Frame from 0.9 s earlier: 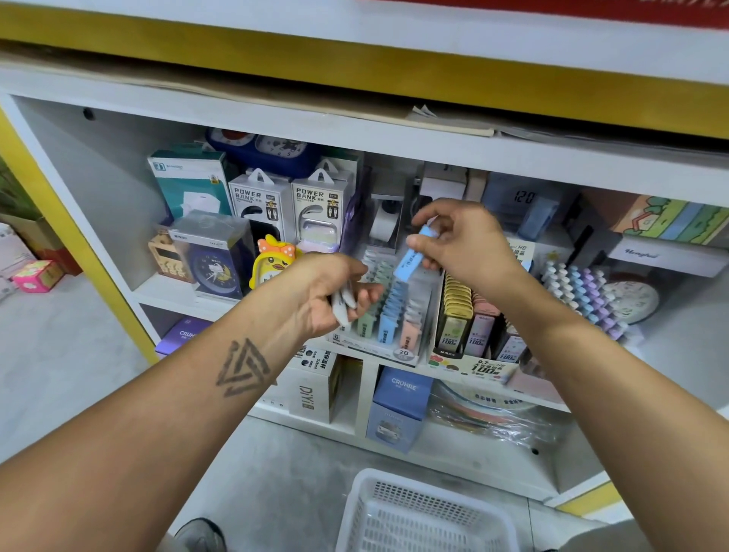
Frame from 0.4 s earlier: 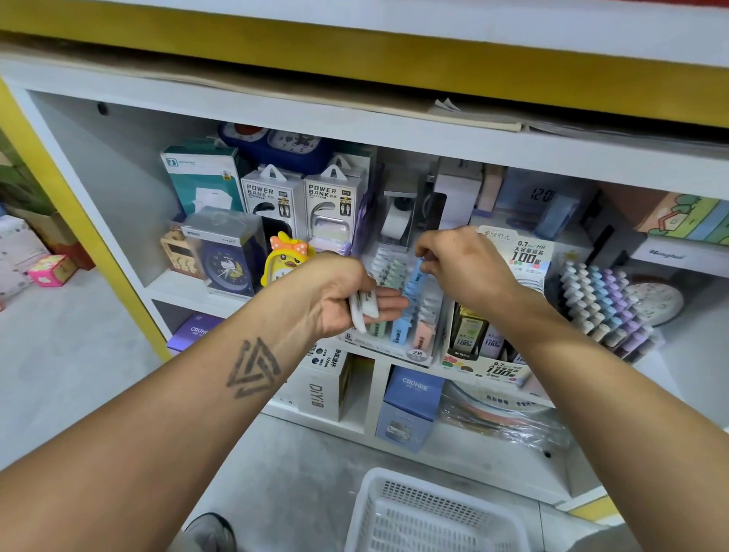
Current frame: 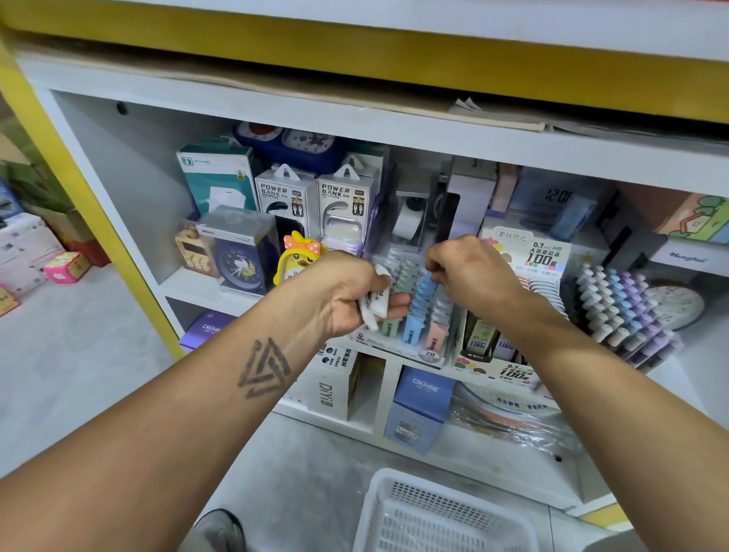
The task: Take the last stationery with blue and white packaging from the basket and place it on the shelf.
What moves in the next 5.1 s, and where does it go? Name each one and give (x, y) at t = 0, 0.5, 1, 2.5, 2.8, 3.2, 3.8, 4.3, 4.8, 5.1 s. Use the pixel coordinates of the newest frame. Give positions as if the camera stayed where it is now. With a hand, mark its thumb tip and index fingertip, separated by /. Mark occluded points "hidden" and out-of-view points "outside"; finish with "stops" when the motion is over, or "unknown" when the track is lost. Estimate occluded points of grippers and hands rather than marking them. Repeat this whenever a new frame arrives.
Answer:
white pencil lead case: (380, 294) (396, 287) (430, 271) hidden hidden hidden hidden hidden hidden hidden
white pencil lead case: (367, 313) (371, 312) (375, 314) (389, 300) (386, 287) (415, 258) (433, 274) hidden hidden hidden
left hand: (387, 286)/(394, 277) (401, 286)/(402, 269) (411, 283)/(424, 288) (393, 284)/(415, 260) (390, 254)/(400, 226) (412, 257)/(412, 256) (430, 280)/(425, 270) (407, 332)/(406, 274) (393, 337)/(398, 298) (393, 328)/(395, 292)
right hand: (441, 271)/(436, 271) (416, 251)/(406, 251) (449, 253)/(443, 239) (443, 286)/(431, 285) (394, 279)/(399, 281) (422, 292)/(424, 269) (445, 255)/(440, 249) (458, 276)/(448, 271) (465, 285)/(446, 281) (452, 281)/(440, 274)

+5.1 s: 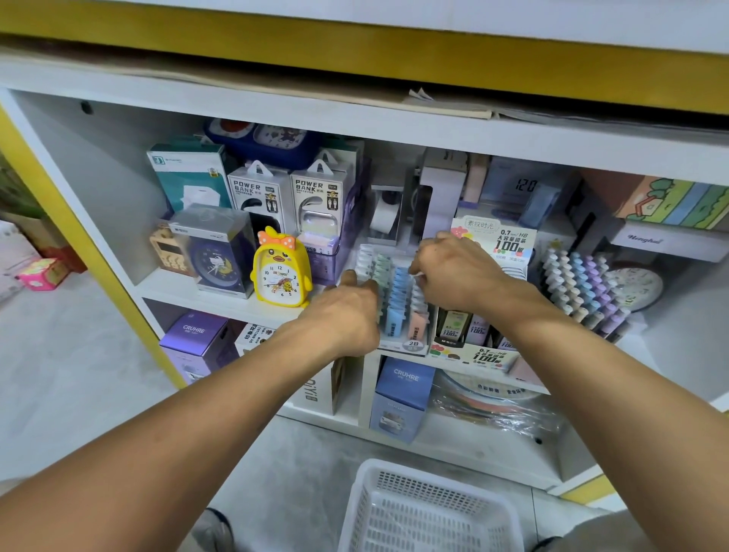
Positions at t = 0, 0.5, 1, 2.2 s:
left hand: (367, 318)/(370, 283) (417, 292)/(408, 261) (466, 276)/(464, 239) (548, 309)/(533, 267)
right hand: (424, 270)/(413, 264) (433, 292)/(447, 252) (475, 288)/(482, 252) (573, 302)/(581, 262)

